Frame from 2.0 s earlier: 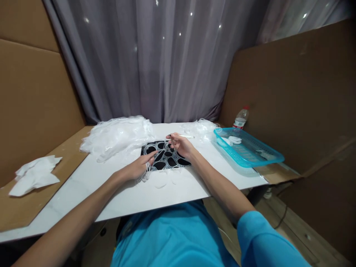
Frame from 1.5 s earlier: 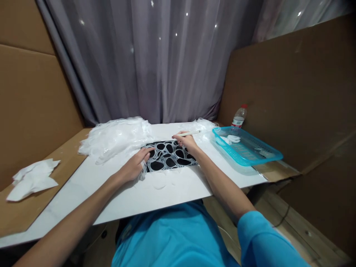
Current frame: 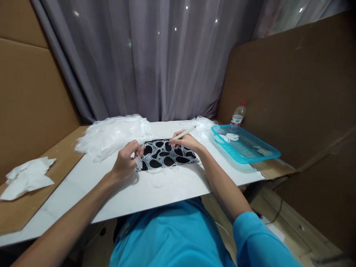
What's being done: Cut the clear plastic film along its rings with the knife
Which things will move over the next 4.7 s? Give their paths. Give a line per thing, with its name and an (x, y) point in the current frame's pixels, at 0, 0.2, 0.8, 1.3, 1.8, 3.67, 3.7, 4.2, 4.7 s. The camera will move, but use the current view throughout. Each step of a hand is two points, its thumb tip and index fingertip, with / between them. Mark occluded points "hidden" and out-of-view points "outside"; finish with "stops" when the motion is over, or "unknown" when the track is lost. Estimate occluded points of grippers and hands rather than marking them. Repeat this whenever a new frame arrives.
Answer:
white pen-style craft knife: (183, 134) (185, 140) (186, 143) (184, 144) (183, 144) (188, 141) (188, 141) (188, 141) (185, 146)
clear plastic film with white rings: (165, 156) (164, 156) (172, 156) stops
bunch of white plastic rings: (137, 162) (134, 162) (164, 161) (164, 163) (165, 164) stops
left hand: (143, 149)/(135, 157) (146, 144)/(139, 151) (174, 150)/(168, 158) (176, 154)/(163, 155) stops
right hand: (170, 142)/(172, 143) (174, 147)/(178, 147) (176, 149)/(178, 148) (174, 150)/(178, 150) (175, 153)/(176, 154) (175, 149)/(178, 151) (175, 149)/(178, 151) (177, 150)/(179, 152) (175, 153)/(176, 155)

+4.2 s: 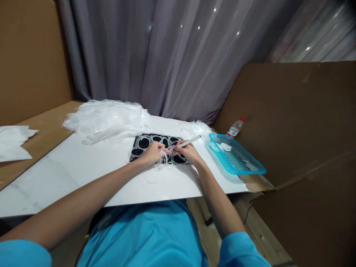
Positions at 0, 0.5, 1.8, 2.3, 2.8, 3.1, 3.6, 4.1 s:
white pen-style craft knife: (188, 142) (184, 145) (202, 138) (186, 151) (190, 147) (191, 148) (213, 150) (193, 131)
bunch of white plastic rings: (163, 158) (163, 158) hidden (160, 156) (157, 159) (159, 160) (154, 147) (171, 113)
right hand: (175, 148)/(176, 150) (172, 151)/(173, 153) (189, 138)/(189, 141) (168, 155)/(170, 159) (171, 149)/(172, 152) (171, 150)/(172, 154) (196, 152)/(196, 155) (184, 131)/(184, 134)

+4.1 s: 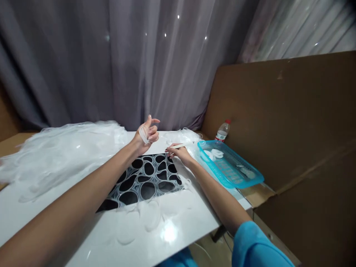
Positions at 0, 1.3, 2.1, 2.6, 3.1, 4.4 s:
white pen-style craft knife: (178, 146) (184, 154) (190, 163) (189, 164) (187, 168) (216, 153)
clear plastic film with white rings: (146, 180) (146, 180) (146, 180) (146, 180) (146, 180) (139, 182)
bunch of white plastic rings: (144, 135) (169, 208) (172, 217) stops
left hand: (154, 113)/(159, 122) (180, 188)/(186, 182) (180, 192)/(183, 182) (179, 191)/(182, 183) (178, 191)/(182, 183) (178, 193)/(181, 187)
right hand: (167, 149)/(168, 151) (172, 155)/(171, 158) (176, 168)/(178, 170) (177, 169)/(178, 172) (177, 171)/(177, 173) (206, 147)/(206, 149)

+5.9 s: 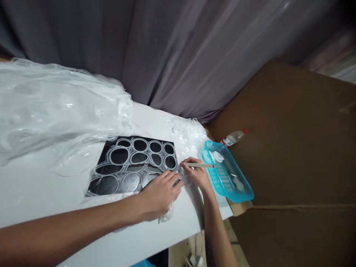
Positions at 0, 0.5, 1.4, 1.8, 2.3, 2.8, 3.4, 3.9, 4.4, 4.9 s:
white pen-style craft knife: (198, 165) (196, 164) (195, 165) (188, 169) (188, 164) (227, 150) (234, 169) (204, 165) (188, 160) (186, 159)
bunch of white plastic rings: (166, 214) (167, 214) (167, 214) (167, 213) (168, 212) (169, 209) (168, 198) (170, 205) (168, 214) (168, 214)
left hand: (179, 191)/(184, 184) (179, 192)/(182, 186) (179, 192)/(181, 185) (177, 193)/(180, 184) (173, 196)/(181, 182) (173, 191)/(180, 188) (180, 178)/(187, 167) (179, 180)/(182, 184) (170, 197)/(181, 175) (171, 198)/(181, 175)
right hand: (183, 163)/(182, 166) (181, 163)/(181, 166) (180, 163)/(181, 167) (182, 164)/(182, 169) (186, 161)/(185, 165) (220, 146)/(218, 147) (206, 159)/(206, 162) (186, 166)/(187, 172) (173, 161)/(174, 165) (172, 161)/(173, 165)

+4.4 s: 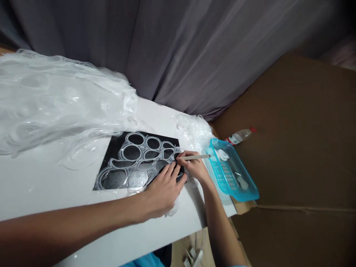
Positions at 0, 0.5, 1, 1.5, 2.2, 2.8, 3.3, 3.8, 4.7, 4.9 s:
white pen-style craft knife: (194, 157) (192, 157) (193, 157) (193, 157) (204, 151) (239, 161) (208, 185) (187, 155) stops
bunch of white plastic rings: (172, 210) (172, 210) (172, 210) (173, 209) (172, 209) (174, 205) (152, 186) (152, 188) (150, 190) (151, 190)
left hand: (174, 194)/(186, 173) (176, 194)/(186, 172) (175, 194)/(185, 172) (176, 193)/(184, 172) (173, 194)/(185, 172) (182, 189)/(194, 175) (173, 163)/(173, 157) (147, 173)/(166, 162) (158, 171)/(171, 166) (159, 171)/(171, 167)
right hand: (178, 158)/(179, 162) (177, 158)/(178, 162) (177, 158)/(178, 162) (177, 158)/(178, 163) (199, 148)/(197, 152) (213, 153)/(212, 156) (178, 188)/(178, 195) (168, 157)/(169, 159) stops

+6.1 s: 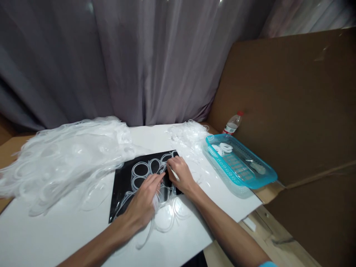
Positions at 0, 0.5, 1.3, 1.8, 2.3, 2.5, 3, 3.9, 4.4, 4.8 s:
white pen-style craft knife: (174, 174) (182, 167) (185, 182) (171, 163) (168, 172) (169, 171) (168, 172) (164, 184) (171, 168) (167, 173)
bunch of white plastic rings: (156, 202) (156, 204) (149, 203) (124, 209) (144, 220) (144, 221) (143, 224) (144, 221) (132, 202) (137, 200)
left hand: (159, 185)/(169, 172) (159, 185)/(169, 174) (156, 179)/(160, 170) (132, 181)/(138, 188) (153, 197)/(156, 198) (153, 197)/(156, 202) (153, 201)/(156, 207) (153, 199)/(151, 209) (143, 180)/(146, 183) (149, 185)/(145, 189)
right hand: (169, 168)/(168, 169) (180, 162)/(177, 163) (159, 186)/(158, 190) (154, 175)/(157, 177) (153, 185)/(158, 187) (153, 184)/(158, 186) (152, 186)/(157, 187) (158, 181)/(156, 185) (151, 173)/(154, 179) (146, 177)/(150, 183)

